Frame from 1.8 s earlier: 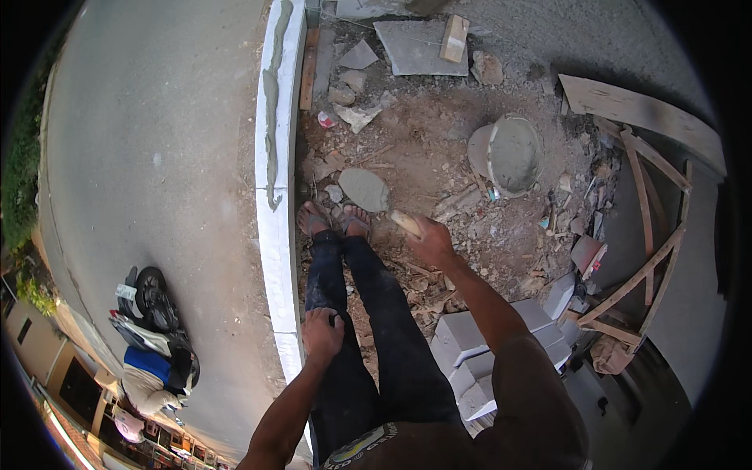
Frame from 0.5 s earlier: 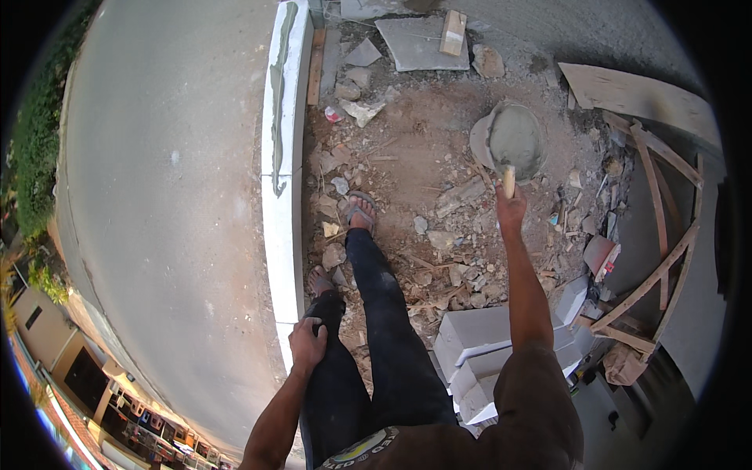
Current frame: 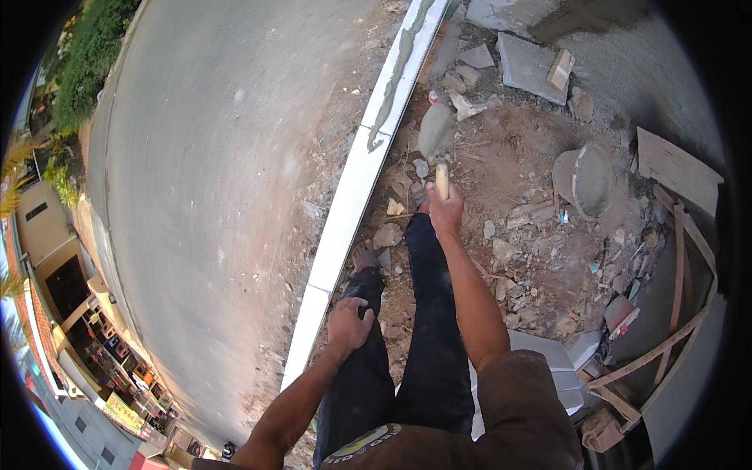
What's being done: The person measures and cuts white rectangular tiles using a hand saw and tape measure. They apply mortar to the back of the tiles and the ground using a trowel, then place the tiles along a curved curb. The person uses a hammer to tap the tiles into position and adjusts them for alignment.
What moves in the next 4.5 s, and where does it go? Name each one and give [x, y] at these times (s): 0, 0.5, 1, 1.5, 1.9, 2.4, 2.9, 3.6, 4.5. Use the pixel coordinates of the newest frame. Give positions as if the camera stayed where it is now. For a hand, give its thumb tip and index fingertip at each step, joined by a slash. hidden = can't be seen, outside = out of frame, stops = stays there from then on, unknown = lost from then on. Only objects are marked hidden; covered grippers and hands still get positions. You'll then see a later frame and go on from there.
wooden-handled trowel: [437, 143] [356, 186] [348, 227] [350, 255] [418, 221] [593, 195] [579, 189] [587, 180] [308, 324]
left hand: [371, 311]/[365, 303] [363, 327]/[357, 318] [363, 334]/[357, 326] [362, 333]/[356, 326] [366, 324]/[360, 317] [376, 308]/[369, 304] [374, 310]/[368, 306] [383, 318]/[376, 313] [407, 348]/[400, 341]
right hand: [433, 184]/[438, 189] [349, 215]/[349, 220] [343, 260]/[347, 264] [357, 284]/[363, 284] [437, 257]/[447, 248] [594, 228]/[601, 221] [567, 212]/[572, 215] [578, 211]/[581, 213] [328, 314]/[320, 308]

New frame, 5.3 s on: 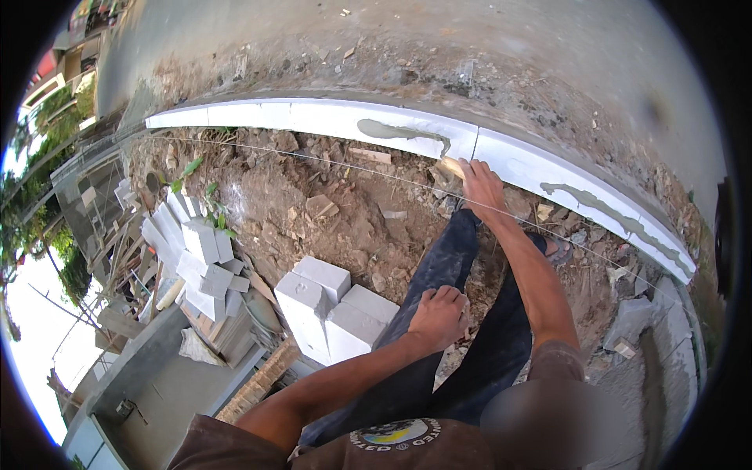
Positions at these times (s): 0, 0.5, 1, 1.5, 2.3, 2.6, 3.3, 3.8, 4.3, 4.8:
wooden-handled trowel: [430, 141] [453, 147] [477, 153] [506, 166] [555, 387] [551, 378] [579, 355] [553, 197] [521, 171] [496, 164]
left hand: [465, 319]/[462, 302] [464, 318]/[460, 302] [464, 315]/[461, 300] [465, 309]/[463, 295] [480, 275]/[478, 262] [487, 277]/[484, 263] [486, 285]/[483, 270] [476, 298]/[473, 284] [468, 304]/[466, 291] [466, 308]/[465, 293]
right hand: [468, 182]/[464, 160] [485, 194]/[482, 170] [503, 203]/[503, 179] [516, 218]/[523, 197] [537, 395]/[541, 398] [537, 382]/[539, 383] [556, 371]/[556, 367] [562, 245]/[570, 228] [539, 216]/[543, 193] [516, 207]/[517, 186]

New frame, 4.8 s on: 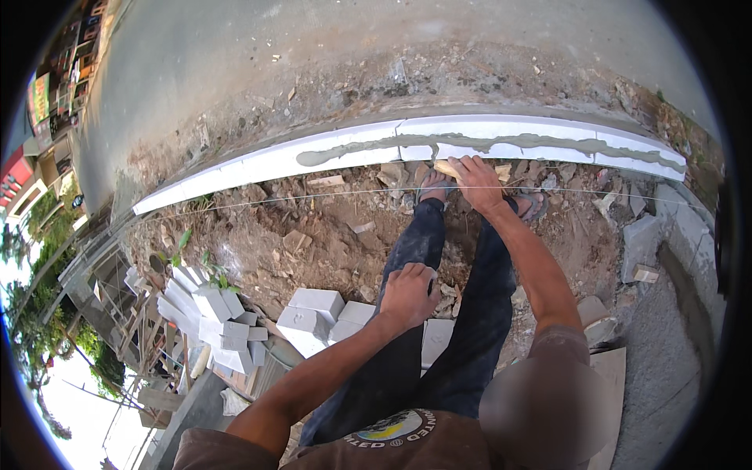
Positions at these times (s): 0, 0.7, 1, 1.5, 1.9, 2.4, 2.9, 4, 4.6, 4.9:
wooden-handled trowel: [425, 146] [477, 149] [500, 149] [519, 155] [606, 316] [587, 339] [598, 288] [415, 142] [337, 152] [365, 149]
left hand: [436, 289]/[431, 275] [438, 287]/[435, 276] [441, 288]/[437, 275] [441, 284]/[436, 270] [437, 270]/[433, 260] [443, 260]/[440, 250] [450, 268]/[444, 255] [440, 289]/[435, 277] [437, 291]/[432, 278] [433, 288]/[429, 276]
right hand: [460, 177]/[452, 158] [505, 185]/[501, 165] [519, 194]/[519, 171] [525, 203]/[529, 181] [570, 334]/[581, 334] [559, 342]/[561, 343] [571, 312]/[571, 311] [447, 175]/[442, 153] [374, 171]/[365, 157] [399, 172]/[390, 156]

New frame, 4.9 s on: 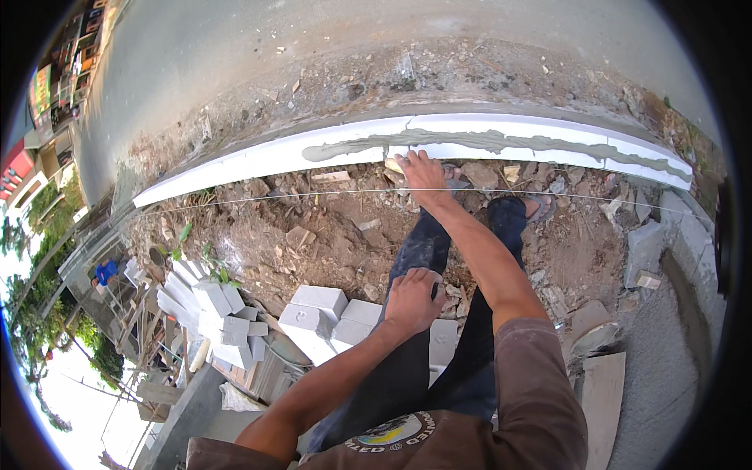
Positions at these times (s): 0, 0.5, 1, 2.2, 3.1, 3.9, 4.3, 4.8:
wooden-handled trowel: [376, 148] [513, 169] [602, 353] [600, 360] [600, 360] [600, 360] [600, 360] hidden
large white rectangular block: [305, 329] [305, 329] [305, 329] [305, 329] [305, 329] [305, 329] [380, 352] [400, 365]
left hand: [442, 292]/[438, 280] [439, 262]/[431, 250] [473, 224]/[468, 208] [654, 202]/[649, 193] [660, 291]/[661, 284] [671, 254]/[670, 245] [623, 334]/[626, 327] [423, 419]/[437, 405]
right hand: [409, 172]/[399, 155] [500, 215]/[509, 194] [566, 355]/[573, 356] [574, 339]/[569, 338] [548, 261]/[541, 249] [405, 361]/[373, 352] [371, 371]/[340, 351] [386, 384]/[356, 360]

